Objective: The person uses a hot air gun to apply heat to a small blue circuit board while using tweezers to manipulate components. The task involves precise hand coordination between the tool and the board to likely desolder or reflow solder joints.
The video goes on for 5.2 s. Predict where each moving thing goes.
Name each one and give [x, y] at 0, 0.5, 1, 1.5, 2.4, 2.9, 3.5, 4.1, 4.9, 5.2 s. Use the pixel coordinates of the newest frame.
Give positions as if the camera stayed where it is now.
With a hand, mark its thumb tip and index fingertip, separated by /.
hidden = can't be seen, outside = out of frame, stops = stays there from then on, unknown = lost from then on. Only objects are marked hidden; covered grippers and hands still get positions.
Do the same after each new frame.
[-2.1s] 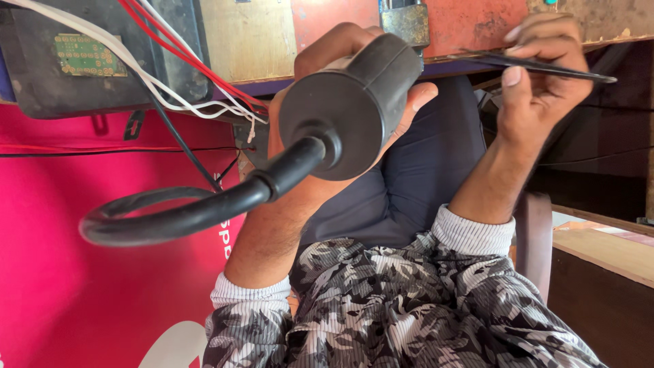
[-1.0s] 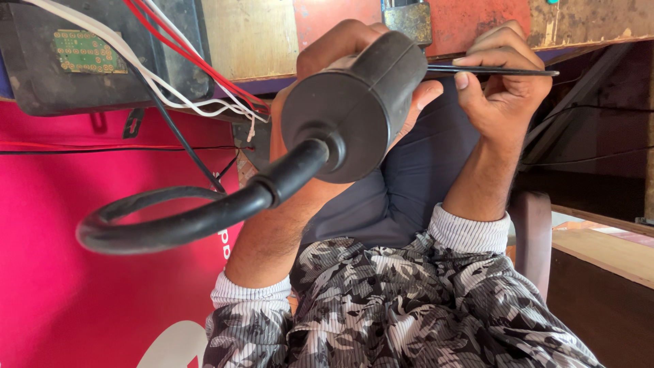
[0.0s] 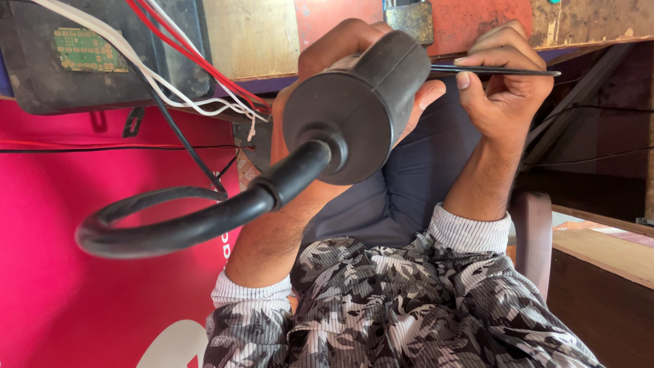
black hot air gun: [362, 101] [361, 101] [364, 99] [379, 90] [377, 90] [374, 90] [371, 90] [371, 90] [380, 90] [377, 89]
left hand: [438, 100]/[394, 55] [438, 101]/[393, 55] [439, 102]/[391, 55] [440, 101]/[394, 59] [439, 99]/[402, 67] [440, 94]/[396, 61] [439, 97]/[392, 59] [441, 95]/[394, 56] [440, 100]/[403, 64] [441, 97]/[399, 60]

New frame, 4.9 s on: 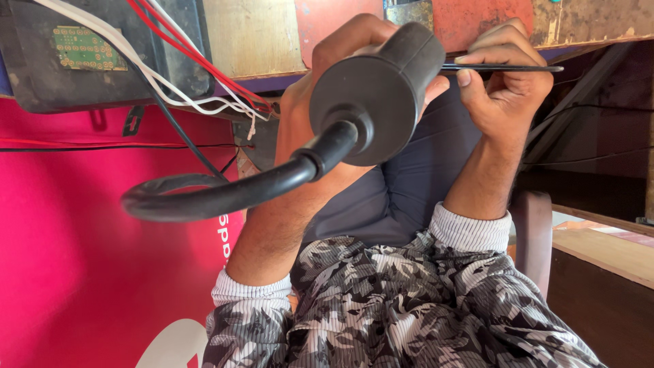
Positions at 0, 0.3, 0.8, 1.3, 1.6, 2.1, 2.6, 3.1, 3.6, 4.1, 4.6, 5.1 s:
left hand: [439, 98]/[403, 63] [440, 95]/[399, 58] [439, 95]/[403, 63] [442, 97]/[404, 64] [441, 93]/[407, 61] [441, 95]/[405, 59] [443, 95]/[398, 57] [440, 94]/[391, 54] [441, 97]/[392, 54] unknown

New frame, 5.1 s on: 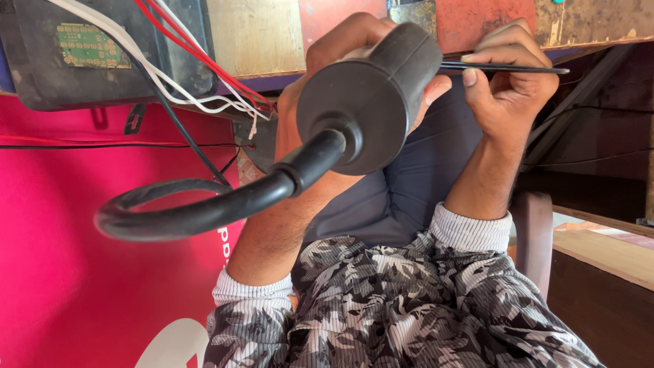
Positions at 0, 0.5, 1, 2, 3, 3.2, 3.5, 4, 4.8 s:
black hot air gun: hidden hidden [371, 91] [382, 88] [382, 85] [376, 88] [313, 104] [247, 169] [252, 163]
right hand: [460, 68]/[469, 57] [457, 68]/[467, 58] [458, 67]/[467, 56] [456, 68]/[468, 58] [462, 68]/[471, 56] [467, 67]/[475, 56] [478, 63]/[485, 54] [462, 71]/[473, 58] [460, 73]/[470, 61]

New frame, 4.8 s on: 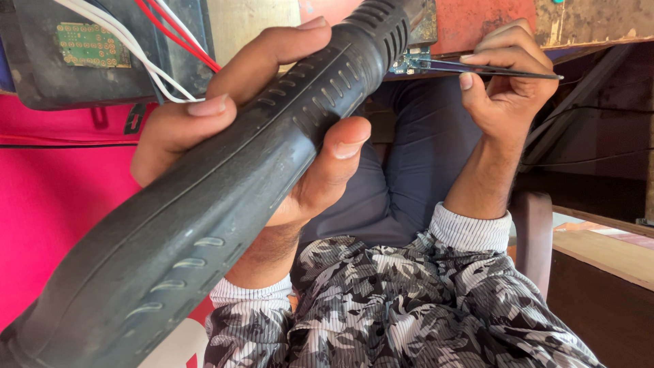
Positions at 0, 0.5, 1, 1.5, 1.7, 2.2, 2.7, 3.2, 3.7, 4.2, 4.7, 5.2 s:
black hot air gun: [250, 162] [253, 160] [253, 159] [253, 157] [253, 156] [254, 157] [257, 154] [349, 101] [368, 88] [372, 84] [361, 84] [360, 80]
left hand: [229, 107]/[303, 54] [234, 104]/[297, 53] [230, 101]/[300, 55] [236, 98]/[315, 54] [251, 108]/[313, 53] [235, 98]/[313, 52] [364, 104]/[261, 86] [435, 90]/[401, 56] [440, 92]/[401, 62] [441, 89]/[409, 68] [437, 88]/[389, 45] [436, 87]/[396, 42]

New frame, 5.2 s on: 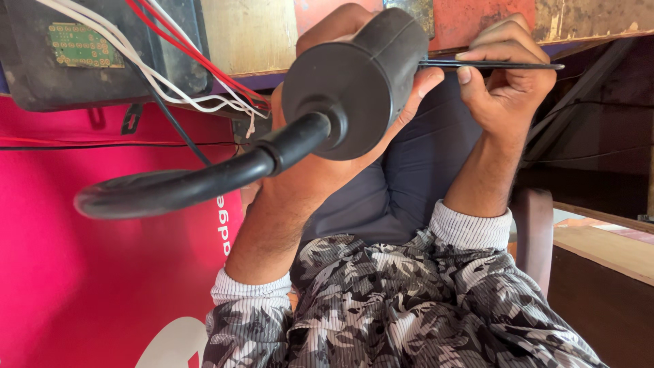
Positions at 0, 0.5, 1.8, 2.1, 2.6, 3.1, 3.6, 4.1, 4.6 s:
black hot air gun: [358, 78] [362, 76] [366, 67] [354, 68] [354, 69] [350, 73] stops
left hand: [434, 84]/[393, 39] [435, 86]/[405, 46] [366, 86]/[430, 69] [362, 86]/[426, 68] [363, 86]/[427, 68] [390, 91]/[430, 65] [432, 90]/[415, 60] [434, 86]/[400, 45] [438, 83]/[401, 41]

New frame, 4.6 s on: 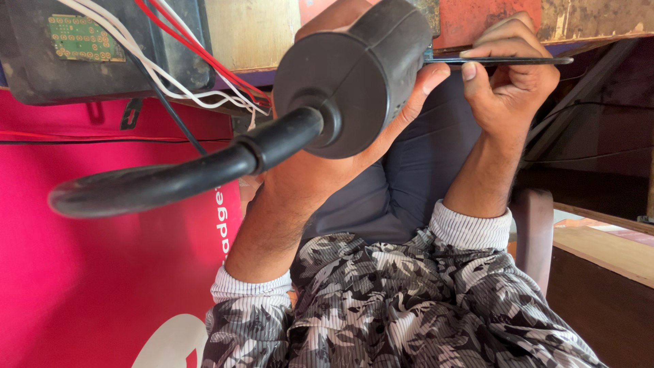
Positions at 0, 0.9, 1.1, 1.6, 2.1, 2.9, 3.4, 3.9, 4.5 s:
black hot air gun: [356, 73] [355, 71] [354, 72] [356, 74] [371, 67] [368, 66] [365, 66] stops
left hand: [443, 80]/[407, 36] [368, 84]/[432, 62] [390, 86]/[435, 63] [441, 84]/[411, 57] [444, 81]/[405, 43] [369, 78]/[439, 60] [374, 80]/[437, 63] [370, 82]/[436, 61] [376, 84]/[439, 63]

